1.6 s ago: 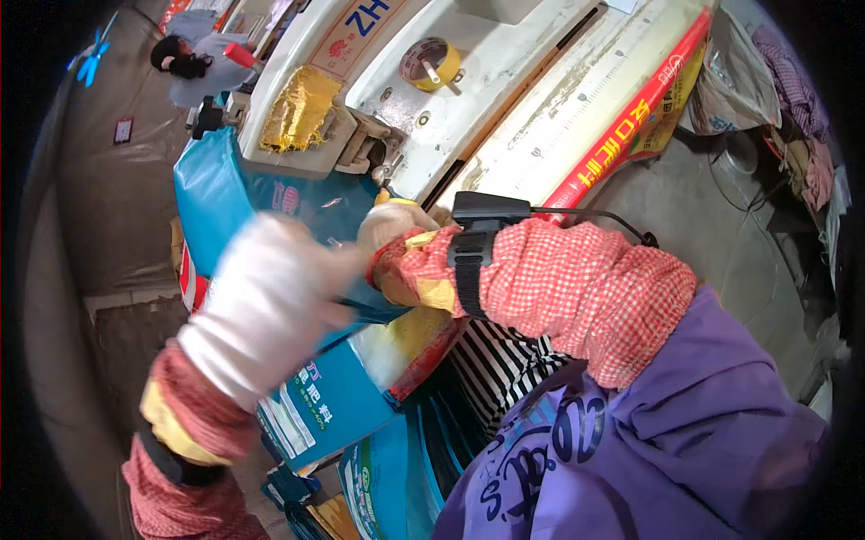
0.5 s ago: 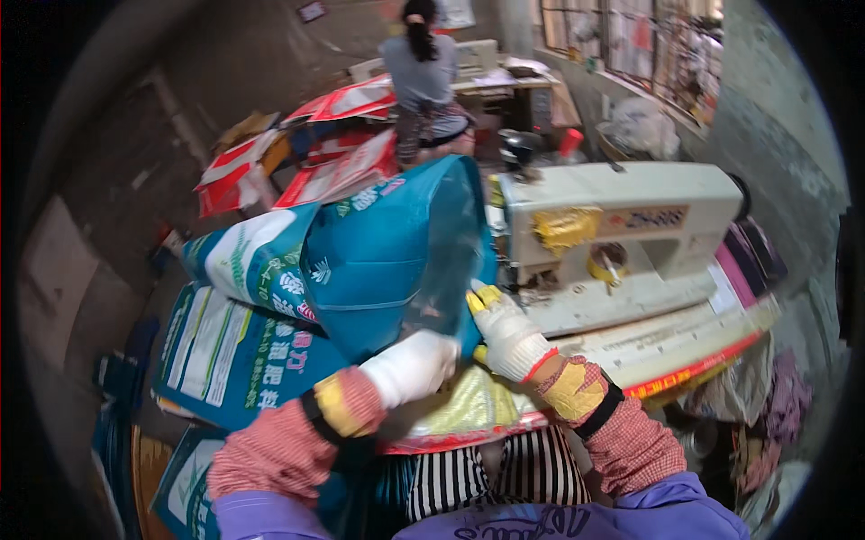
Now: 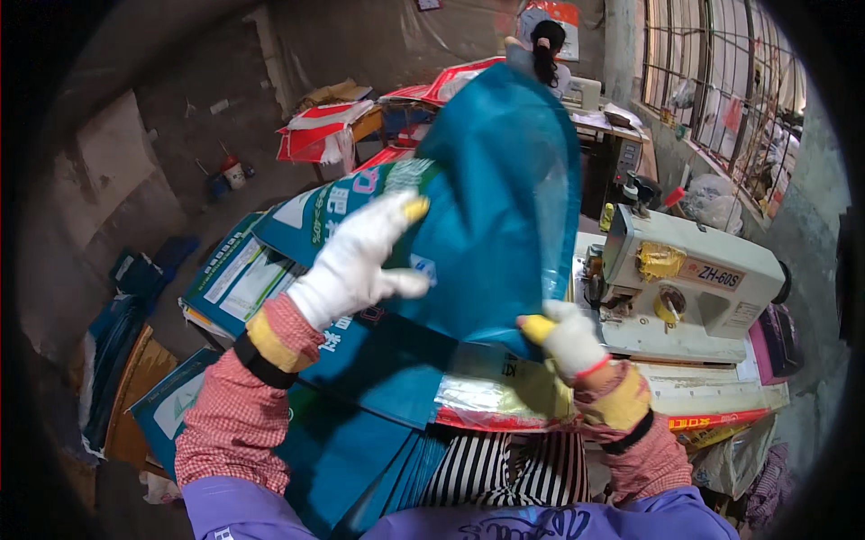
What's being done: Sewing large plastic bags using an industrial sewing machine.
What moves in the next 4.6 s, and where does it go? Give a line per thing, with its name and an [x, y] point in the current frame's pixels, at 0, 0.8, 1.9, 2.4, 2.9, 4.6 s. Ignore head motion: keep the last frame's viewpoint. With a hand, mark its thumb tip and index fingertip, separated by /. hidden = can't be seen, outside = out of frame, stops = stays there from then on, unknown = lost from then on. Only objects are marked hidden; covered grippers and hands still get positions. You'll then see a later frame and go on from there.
teal plastic fertilizer bag with clear liner: [439, 216] [415, 310] [386, 397] [369, 418] [253, 483] [272, 468]
left hand: [418, 285]/[423, 201] [281, 315]/[286, 307] [309, 494]/[263, 458] [311, 495]/[322, 488] outside [177, 506]/[171, 503]
right hand: [520, 320]/[532, 324] [561, 376]/[568, 320] [525, 379]/[519, 352] [526, 361]/[518, 349] [374, 407]/[382, 397] [430, 441]/[435, 436]

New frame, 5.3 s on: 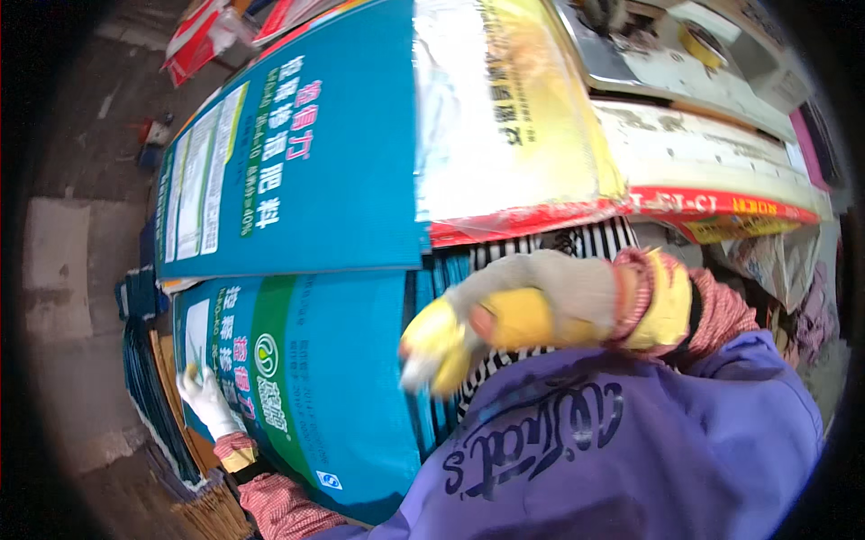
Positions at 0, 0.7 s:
teal plastic fertilizer bag with clear liner: [291, 378] [563, 327]
left hand: [205, 373]/[188, 367] [342, 220]/[329, 185]
right hand: [460, 331]/[423, 348] [610, 356]/[517, 263]

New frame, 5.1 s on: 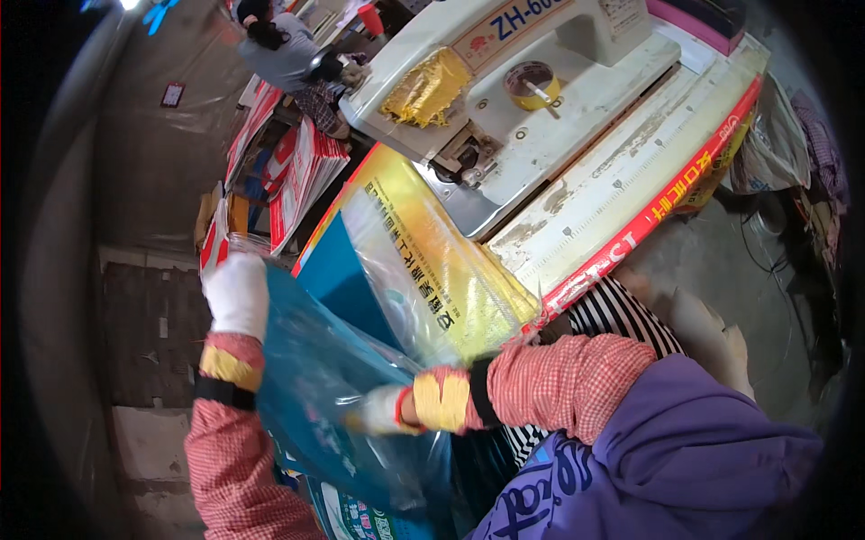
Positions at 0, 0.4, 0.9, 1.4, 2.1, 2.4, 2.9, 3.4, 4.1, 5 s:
teal plastic fertilizer bag with clear liner: [345, 418] [371, 358] [375, 362] [360, 374] [456, 342] [440, 335] [459, 342] [413, 290] [403, 216] [365, 240]
left hand: [250, 267]/[252, 272] [244, 179]/[248, 171] [254, 179]/[256, 173] [215, 201]/[221, 204] [411, 180]/[418, 168] [438, 195]/[444, 185] [427, 216]/[426, 216] [345, 153]/[340, 139] [485, 275]/[463, 283] [506, 381]/[461, 364]
right hand: [375, 421]/[377, 411] [512, 398]/[521, 396] [474, 287]/[466, 252] [406, 352]/[401, 331] [596, 318]/[583, 291] [613, 342]/[602, 305] [617, 353]/[616, 343] [453, 236]/[466, 230] [472, 232]/[445, 218] [454, 249]/[460, 229]

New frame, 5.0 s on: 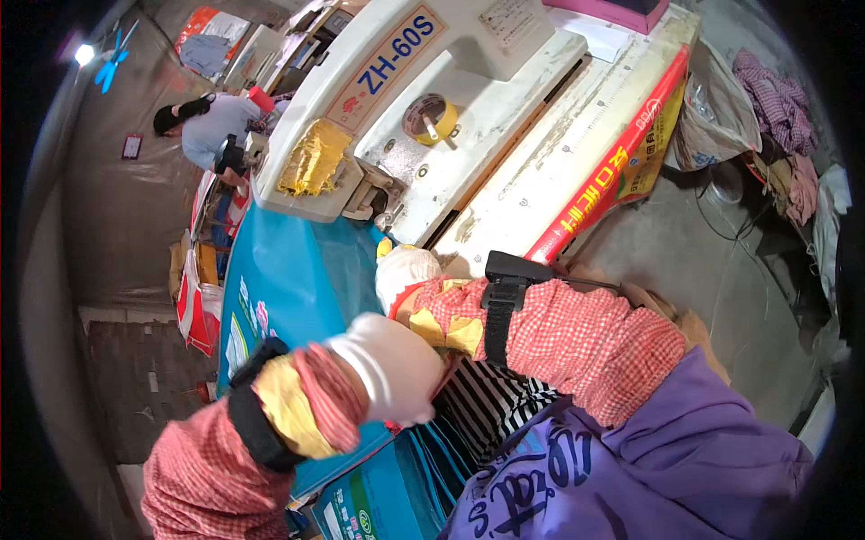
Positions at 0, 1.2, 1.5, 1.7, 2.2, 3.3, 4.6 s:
teal plastic fertilizer bag with clear liner: [297, 290] [317, 334] [302, 310] [285, 266] [300, 314] [304, 332] [202, 348]
left hand: [428, 407]/[386, 396] [456, 480]/[435, 477] [455, 444]/[439, 436] [399, 393]/[378, 374] [472, 457]/[437, 447] [432, 453]/[421, 449] [223, 459]/[192, 466]
right hand: [388, 282]/[393, 261] [395, 292]/[401, 289] [386, 277]/[391, 274] [384, 280]/[389, 277] [413, 263]/[421, 255] [413, 279]/[418, 275] [310, 357]/[308, 349]

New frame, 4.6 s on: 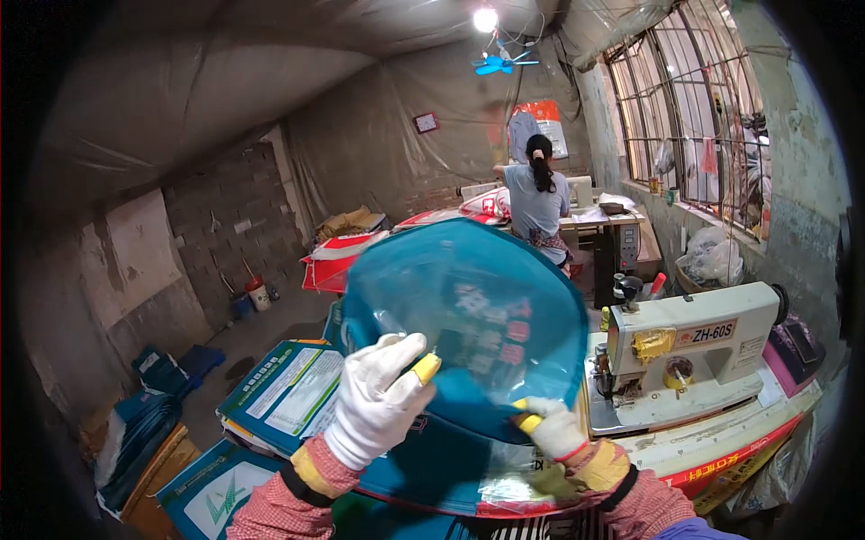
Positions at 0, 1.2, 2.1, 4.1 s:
teal plastic fertilizer bag with clear liner: [453, 317] [413, 414] [411, 475] [412, 489]
left hand: [428, 391]/[437, 365] [298, 456]/[296, 456] [250, 449]/[252, 450] outside
right hand: [516, 418]/[516, 413] [505, 521]/[505, 513] [564, 460]/[567, 450] outside

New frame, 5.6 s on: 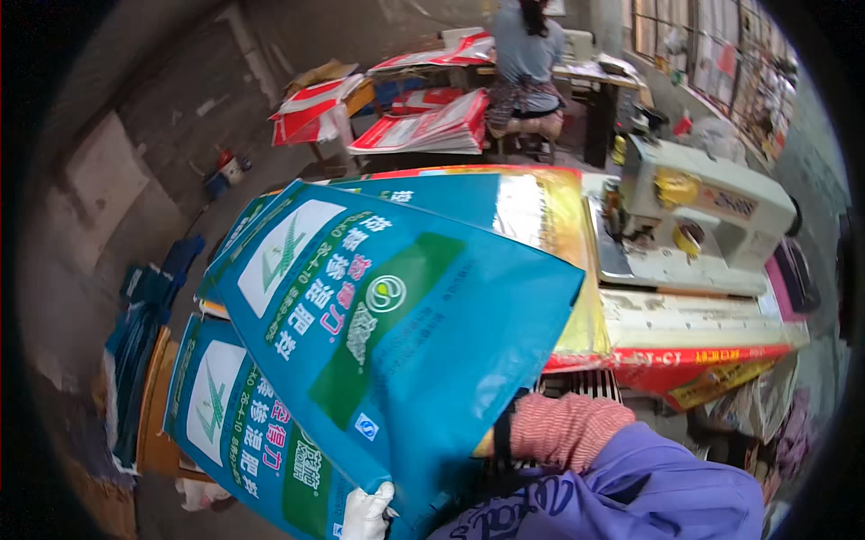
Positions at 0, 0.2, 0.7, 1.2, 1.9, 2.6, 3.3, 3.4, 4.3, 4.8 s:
teal plastic fertilizer bag with clear liner: [385, 317] [412, 317] [350, 366] [291, 448] [337, 425] [344, 373] stops
teal plastic fertilizer bag with clear liner: [432, 196] [432, 196] [432, 196] [432, 196] [432, 196] [380, 252] [400, 280] [402, 284] [399, 302] [397, 292]
left hand: [391, 484]/[397, 495] [384, 485]/[392, 488] [332, 421]/[345, 419] [266, 522]/[275, 517] [288, 497]/[260, 469] [465, 257]/[466, 266] [496, 394]/[503, 390] [481, 403]/[491, 401] [365, 246]/[367, 242] [509, 296]/[500, 297]
right hand: [370, 454]/[360, 455] [413, 455]/[401, 459] [544, 301]/[538, 278] [437, 367]/[430, 356] [473, 391]/[454, 375] [549, 357]/[532, 347] [529, 289]/[515, 305] [527, 298]/[519, 303] [520, 297]/[519, 305] [501, 320]/[505, 320]

